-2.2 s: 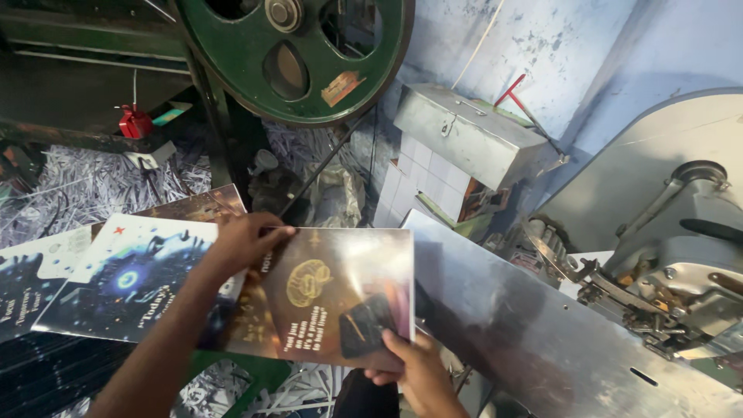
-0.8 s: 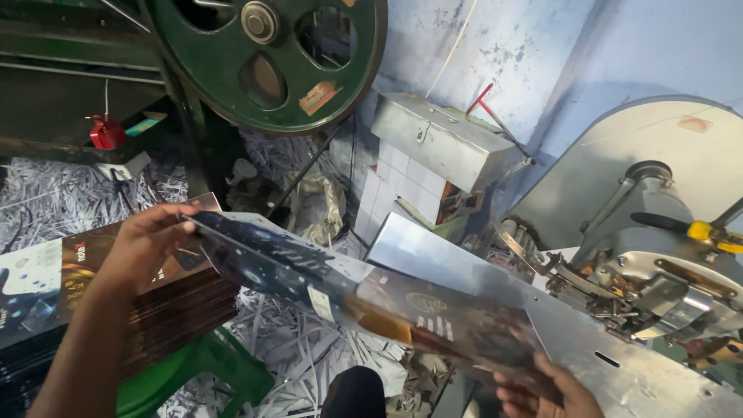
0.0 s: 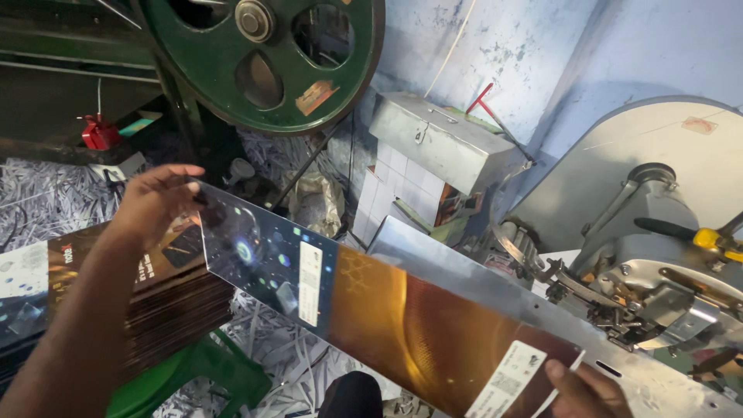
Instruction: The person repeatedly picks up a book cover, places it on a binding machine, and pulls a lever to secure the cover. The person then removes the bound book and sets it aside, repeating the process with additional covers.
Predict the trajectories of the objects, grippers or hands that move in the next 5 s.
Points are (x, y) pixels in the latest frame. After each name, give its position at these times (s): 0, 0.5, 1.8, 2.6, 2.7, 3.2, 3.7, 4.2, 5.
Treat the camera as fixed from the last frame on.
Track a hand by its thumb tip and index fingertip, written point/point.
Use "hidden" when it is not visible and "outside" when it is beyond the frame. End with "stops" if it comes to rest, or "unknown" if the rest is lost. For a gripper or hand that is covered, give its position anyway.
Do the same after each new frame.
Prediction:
long blue and brown glossy book cover: (333, 293) (306, 244) (380, 274) (420, 305) (421, 305) (439, 315) (450, 320) (456, 322) (468, 326)
left hand: (192, 189)/(199, 173) (164, 113)/(170, 99) (296, 172)/(300, 163) (337, 199)/(342, 192) (339, 201)/(343, 193) (349, 206)/(354, 198) (361, 210)/(366, 202) (365, 210)/(370, 203) (377, 218)/(377, 206)
right hand: (557, 374)/(546, 350) (493, 349)/(488, 339) (525, 316)/(535, 347) (580, 362)/(596, 393) (583, 367)/(606, 390) (606, 378)/(658, 363) (621, 396)/(650, 364) (632, 398)/(660, 363) (652, 410)/(680, 382)

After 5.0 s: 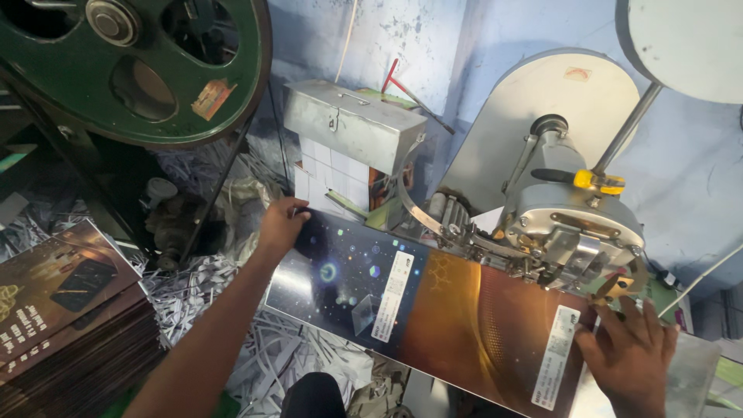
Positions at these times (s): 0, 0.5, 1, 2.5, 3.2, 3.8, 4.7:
long blue and brown glossy book cover: (412, 302) (433, 311) (446, 317) (494, 336) (506, 337) (540, 348) (554, 358)
left hand: (308, 216)/(306, 203) (322, 222)/(319, 208) (332, 225)/(327, 212) (370, 238)/(363, 221) (367, 265)/(371, 246) (393, 274)/(397, 255) (406, 280)/(410, 259)
right hand: (579, 337)/(597, 306) (601, 344)/(622, 309) (617, 347)/(636, 315) (570, 322)/(588, 291) (577, 319)/(598, 306) (560, 326)/(572, 292) (565, 315)/(591, 312)

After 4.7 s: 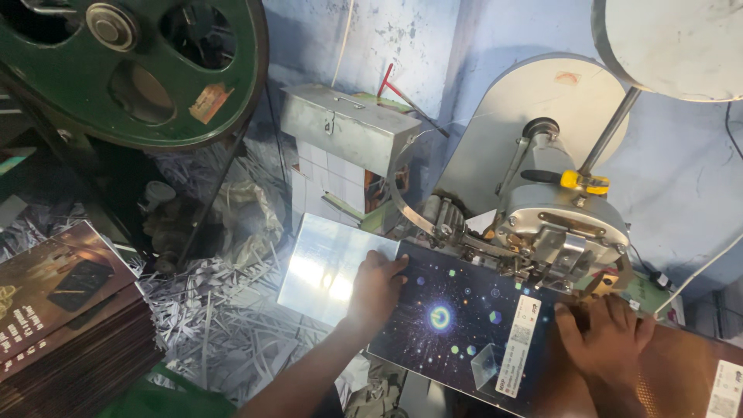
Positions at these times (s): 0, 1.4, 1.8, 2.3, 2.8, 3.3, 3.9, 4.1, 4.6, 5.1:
long blue and brown glossy book cover: (548, 354) (629, 375) (638, 381) (663, 386) (687, 397) (699, 409) (703, 417) outside outside outside
left hand: (401, 278)/(406, 258) (454, 296)/(459, 275) (461, 302)/(466, 280) (487, 311)/(492, 290) (503, 320)/(507, 298) (509, 321)/(512, 299) (512, 328)/(517, 299) (514, 336)/(522, 301) (545, 376)/(556, 345) outside/(664, 410)
right hand: (559, 312)/(584, 309) (566, 318)/(580, 292) (571, 321)/(588, 302) (547, 318)/(556, 286) (566, 326)/(572, 294) (573, 327)/(580, 299) (645, 378)/(639, 312) (661, 378)/(660, 320) (741, 407)/outside outside

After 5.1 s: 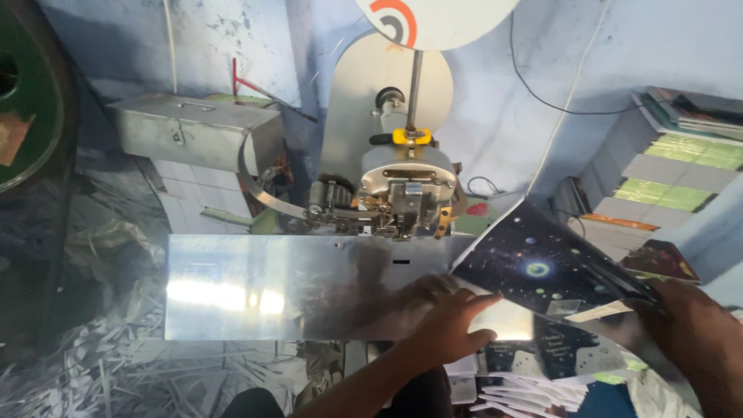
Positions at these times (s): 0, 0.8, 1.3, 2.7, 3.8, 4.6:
long blue and brown glossy book cover: (627, 316) (667, 343) (644, 388) (555, 388) (520, 379) (520, 379)
left hand: (492, 338)/(498, 296) (633, 314)/(627, 310) (615, 324)/(609, 322) (562, 328)/(542, 299) (463, 279)/(466, 268) (322, 274)/(317, 253)
right hand: (632, 298)/(642, 296) (616, 355)/(628, 322) (680, 416)/(677, 416) (646, 407)/outside (594, 280)/(606, 285) (475, 270)/(490, 241)

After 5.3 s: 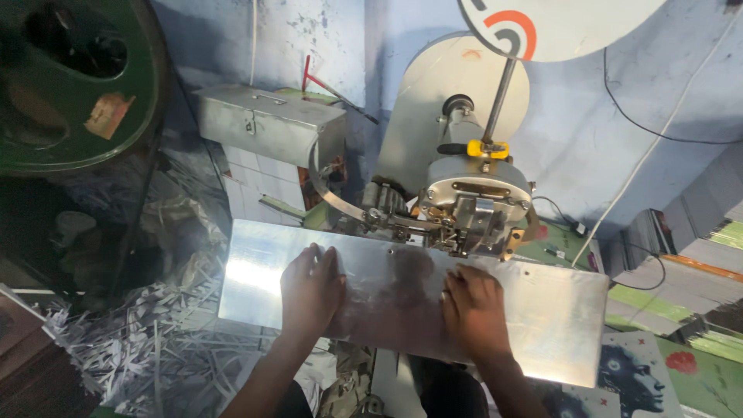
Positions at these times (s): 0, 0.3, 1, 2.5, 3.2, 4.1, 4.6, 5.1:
long blue and brown glossy book cover: (14, 325) (14, 325) (14, 325) (14, 325) outside outside outside outside
left hand: (341, 279)/(329, 248) (337, 284)/(325, 252) (326, 282)/(323, 260) (41, 370)/outside (37, 375)/outside (59, 394)/(17, 375) (102, 400)/(74, 369) (117, 326)/(109, 316)
right hand: (446, 296)/(449, 274) (403, 292)/(399, 271) (346, 255)/(329, 228) (309, 238)/(322, 226) (310, 238)/(325, 226) (256, 250)/(260, 234) (168, 318)/(166, 327) (204, 316)/(204, 300)

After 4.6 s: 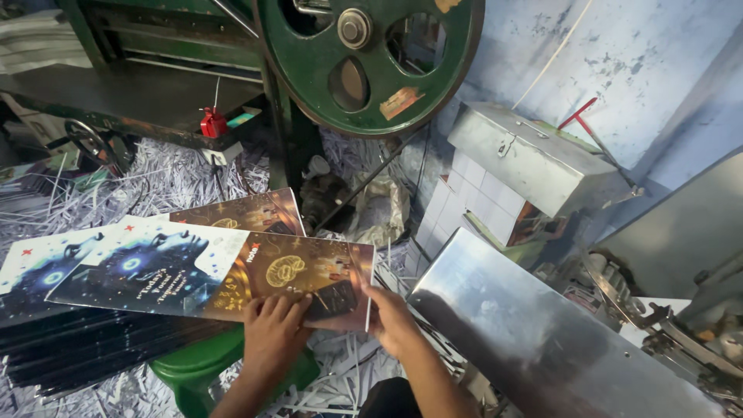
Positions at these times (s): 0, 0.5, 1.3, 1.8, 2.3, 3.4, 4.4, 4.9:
long blue and brown glossy book cover: (230, 273) (257, 277) (267, 286) (266, 280) (307, 285) (374, 249) (387, 225) (429, 234)
left hand: (309, 327)/(307, 293) (336, 273)/(330, 261) (337, 247)/(333, 242) (334, 239)/(329, 231) (310, 225)/(297, 201) (205, 199)/(205, 177) (266, 98)/(266, 80) (335, 119)/(337, 102)
right hand: (367, 288)/(360, 292) (390, 301)/(391, 285) (407, 307)/(419, 293) (400, 318)/(389, 322) (448, 337)/(439, 317) (552, 322)/(533, 306) (573, 363)/(558, 349) (595, 348)/(573, 335)

